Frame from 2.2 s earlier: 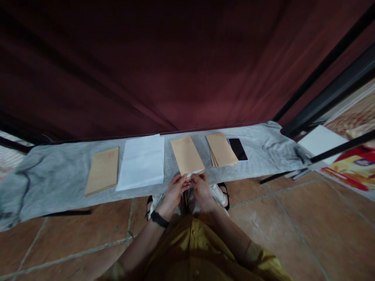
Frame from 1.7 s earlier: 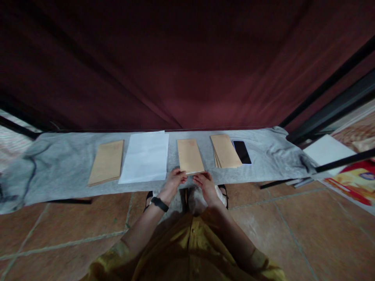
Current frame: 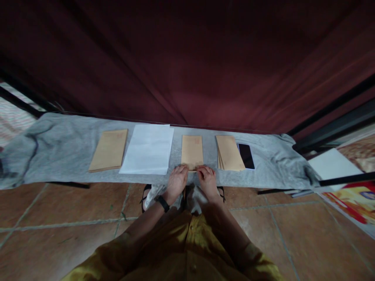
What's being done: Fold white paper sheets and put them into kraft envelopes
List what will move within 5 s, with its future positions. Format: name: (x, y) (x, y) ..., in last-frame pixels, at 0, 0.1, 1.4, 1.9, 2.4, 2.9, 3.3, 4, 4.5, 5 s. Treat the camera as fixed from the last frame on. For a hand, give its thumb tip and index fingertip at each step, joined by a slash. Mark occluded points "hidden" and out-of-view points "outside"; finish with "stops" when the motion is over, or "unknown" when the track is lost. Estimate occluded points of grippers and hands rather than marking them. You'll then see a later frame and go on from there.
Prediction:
left hand: (187, 173)/(189, 170) (187, 172)/(189, 170) (193, 187)/(195, 174) (187, 185)/(194, 175) (186, 186)/(192, 173) (187, 184)/(188, 173) (192, 184)/(193, 173) stops
right hand: (199, 172)/(196, 172) (199, 172)/(197, 171) (199, 171)/(198, 170) (191, 180)/(188, 170) (190, 182)/(191, 171) (197, 181)/(197, 171) (199, 181)/(199, 172) (196, 180)/(196, 170) (200, 179)/(201, 171) (195, 179)/(195, 170)

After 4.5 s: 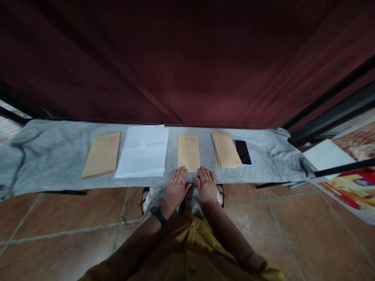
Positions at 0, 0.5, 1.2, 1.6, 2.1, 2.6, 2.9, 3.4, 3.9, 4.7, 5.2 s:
left hand: (189, 183)/(187, 170) (187, 182)/(192, 169) (187, 181)/(184, 170) (184, 176)/(190, 170) (188, 175)/(193, 171) (191, 173)/(194, 171) (190, 173)/(193, 172) (184, 185)/(188, 172) (181, 186)/(184, 172) (188, 185)/(187, 172) (188, 184)/(186, 171)
right hand: (198, 179)/(198, 170) (192, 179)/(192, 169) (198, 178)/(198, 169) (199, 178)/(198, 169) (200, 179)/(197, 169) (200, 177)/(198, 168) (201, 177)/(198, 166) (192, 178)/(189, 168) (184, 181)/(184, 170) (193, 181)/(192, 170) (196, 181)/(195, 170)

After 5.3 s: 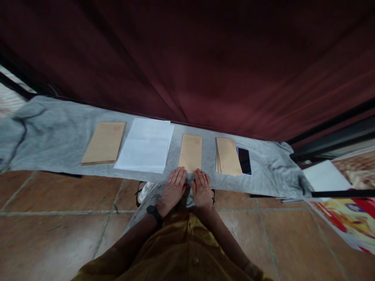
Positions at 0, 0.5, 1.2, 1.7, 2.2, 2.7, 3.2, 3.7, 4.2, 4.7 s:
right hand: (193, 183)/(194, 172) (188, 181)/(188, 171) (194, 182)/(195, 171) (196, 183)/(196, 172) (195, 183)/(194, 172) (193, 183)/(194, 172) (195, 184)/(196, 172) (195, 183)/(196, 173) (197, 182)/(197, 172) (199, 170)/(202, 167)

